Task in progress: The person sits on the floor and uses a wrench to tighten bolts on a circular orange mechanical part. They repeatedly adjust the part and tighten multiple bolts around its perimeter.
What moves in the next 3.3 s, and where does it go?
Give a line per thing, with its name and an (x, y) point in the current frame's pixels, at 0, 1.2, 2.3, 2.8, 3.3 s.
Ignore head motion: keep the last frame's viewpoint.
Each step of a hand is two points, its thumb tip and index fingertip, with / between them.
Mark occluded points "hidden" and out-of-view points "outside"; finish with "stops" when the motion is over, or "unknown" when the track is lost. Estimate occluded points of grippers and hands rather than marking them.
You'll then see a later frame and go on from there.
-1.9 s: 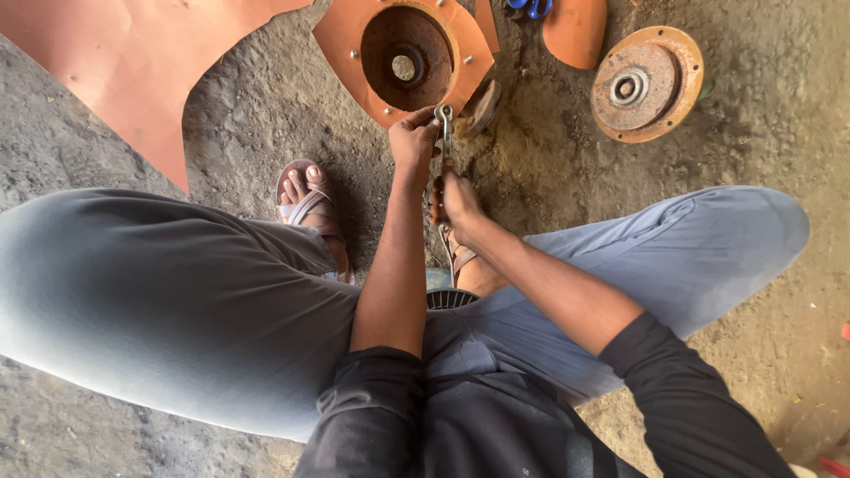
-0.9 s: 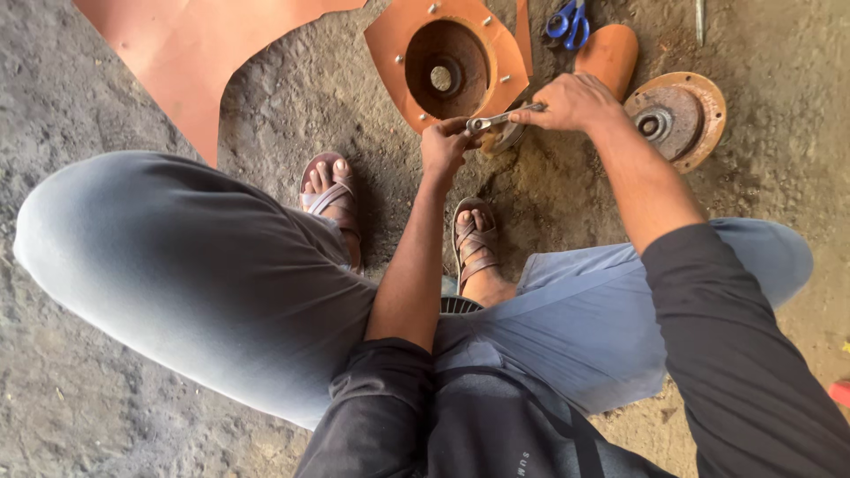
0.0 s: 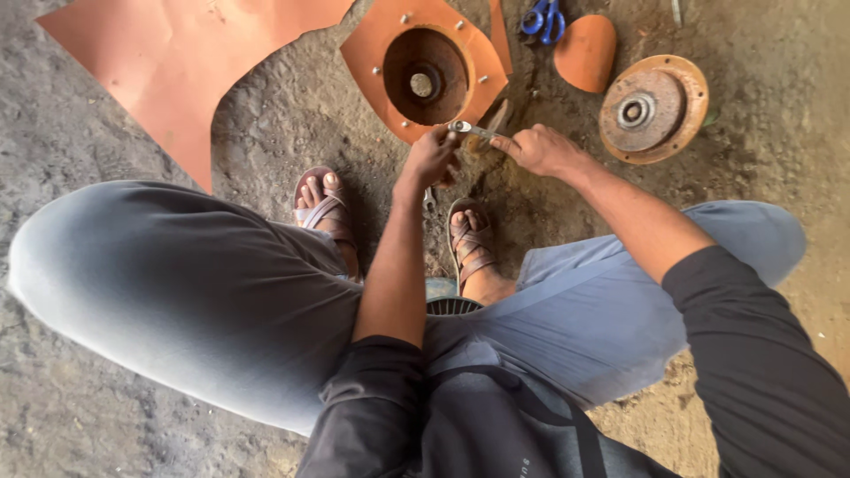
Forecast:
long steel ring wrench: (502, 141) (498, 134) (498, 149) (491, 150) (500, 159)
short open-end wrench: (444, 135) (439, 131) (447, 137) (444, 134) (425, 189)
left hand: (462, 122)/(465, 135) (450, 113)/(459, 141) (483, 124)/(470, 149) (481, 119)/(461, 152) (443, 160)/(419, 189)
right hand: (481, 139)/(522, 161) (482, 136)/(526, 153) (476, 140)/(513, 173) (467, 129)/(477, 140) (470, 143)/(484, 161)

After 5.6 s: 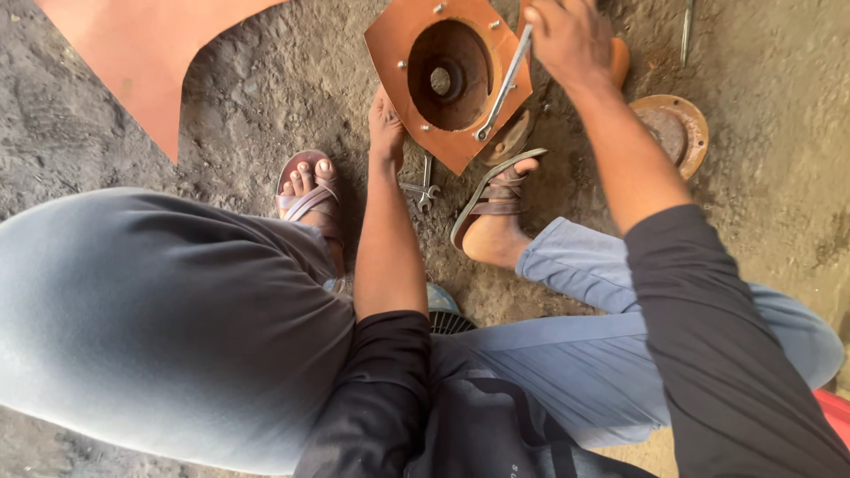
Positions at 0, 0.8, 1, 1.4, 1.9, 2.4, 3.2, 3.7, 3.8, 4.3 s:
long steel ring wrench: (507, 80) (524, 155) (524, 154) (524, 152) (517, 164) (467, 175) (496, 127) (517, 92) (523, 101) (520, 162)
right hand: (529, 6)/outside (558, 188)/(579, 180) (562, 184)/(576, 178) (562, 183)/(578, 178) (545, 204)/(564, 205) (435, 242)/(444, 236) unknown

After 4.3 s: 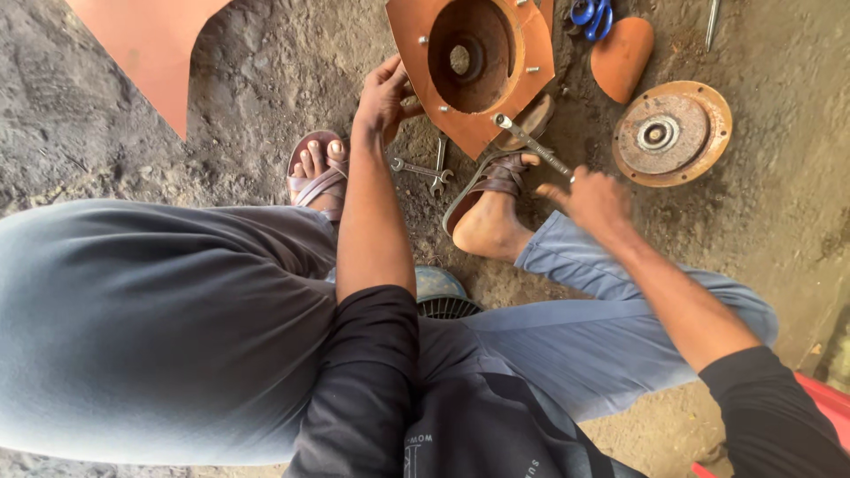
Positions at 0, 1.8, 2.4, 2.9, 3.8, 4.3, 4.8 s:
long steel ring wrench: (535, 147) hidden (538, 152) (493, 166) (531, 123) (551, 100) (536, 147)

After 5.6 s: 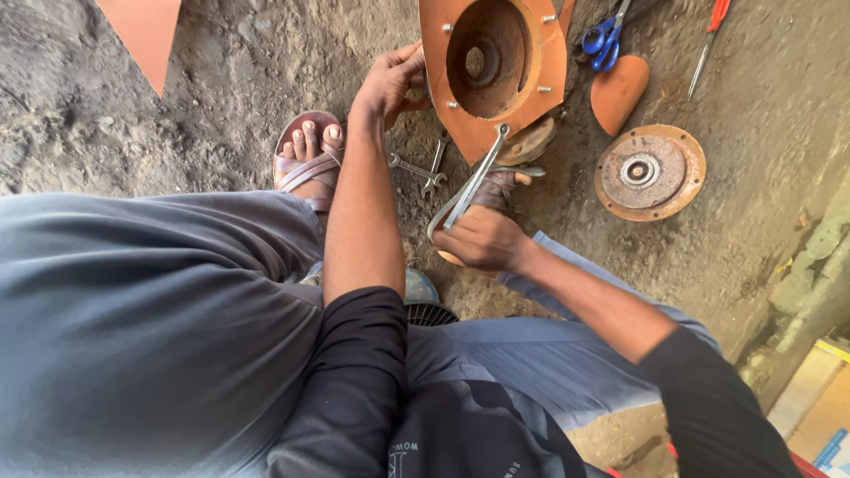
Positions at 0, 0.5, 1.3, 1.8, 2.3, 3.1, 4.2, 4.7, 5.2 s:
long steel ring wrench: (475, 178) (505, 145) (553, 93) (543, 143) (524, 169) (476, 185) (459, 154) (766, 252) (701, 189)
short open-end wrench: (417, 170) (417, 170) (417, 170) (417, 170) (417, 170) (417, 170) (417, 170) (427, 183) (502, 196)
left hand: (451, 23)/(463, 16) (448, 26)/(457, 19) (447, 35)/(453, 21) (451, 29)/(457, 19) (453, 25)/(463, 20) (457, 19)/(466, 19) (444, 25)/(448, 48) (434, 173)/(432, 157) (502, 184)/(500, 172)
right hand: (445, 241)/(444, 234) (389, 116)/(408, 112) (605, 17)/(606, 43) (592, 133)/(589, 149) (550, 196)/(549, 221) (417, 257)/(460, 272) (447, 138)/(436, 133) (747, 243)/(735, 247) unknown

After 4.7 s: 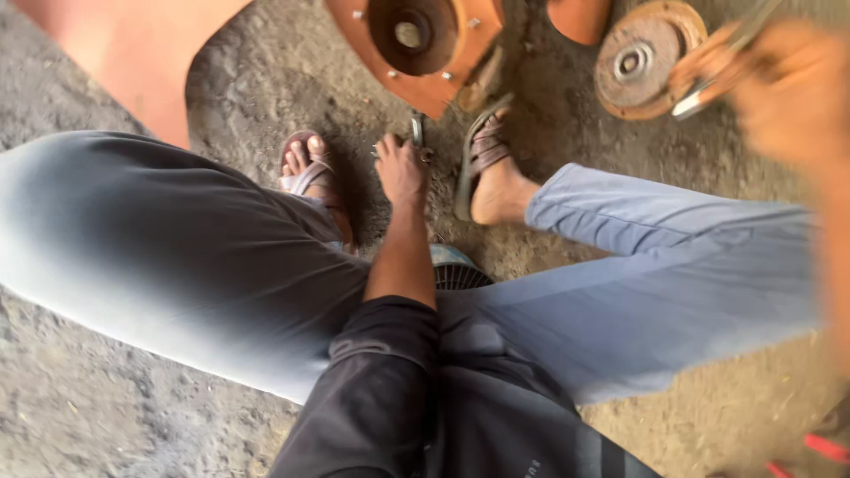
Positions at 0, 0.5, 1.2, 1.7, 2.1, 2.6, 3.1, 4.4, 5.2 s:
long steel ring wrench: (728, 56) (651, 33) (579, 11) (568, 24) (517, 77) (460, 126) (444, 128) stops
short open-end wrench: (404, 154) (470, 136) (433, 103) (440, 92) (442, 89) (442, 86) (436, 89) (442, 97) (443, 92)
left hand: (419, 148)/(413, 136) (477, 131)/(473, 121) (426, 109)/(425, 100) (432, 98)/(432, 84) (438, 84)/(436, 75) (443, 76)/(440, 74) (442, 77)/(437, 73) (456, 75)/(464, 97) (456, 68)/(466, 81)

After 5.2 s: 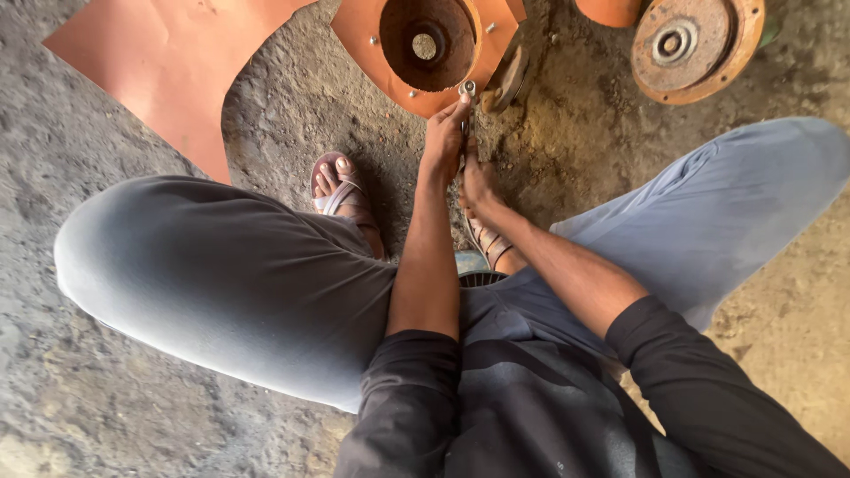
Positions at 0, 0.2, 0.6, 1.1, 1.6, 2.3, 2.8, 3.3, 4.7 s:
long steel ring wrench: (466, 139) (471, 133) (474, 136) (480, 133) (522, 77) (557, 82) stops
short open-end wrench: (458, 106) (462, 104) (467, 105) (468, 106) (478, 138) (466, 177) stops
left hand: (472, 77)/(485, 87) (474, 72)/(492, 89) (477, 76)/(490, 88) (481, 68)/(488, 105) (507, 137)/(479, 155) (465, 86)/(456, 43) (455, 87)/(455, 42) (463, 77)/(467, 46) (443, 76)/(449, 51)
right hand: (474, 132)/(464, 179) (475, 125)/(475, 177) (478, 122)/(474, 171) (479, 126)/(480, 175) (525, 72)/(558, 90) (456, 62)/(491, 32) (463, 71)/(479, 41) (457, 67)/(468, 57) (458, 70)/(477, 38)

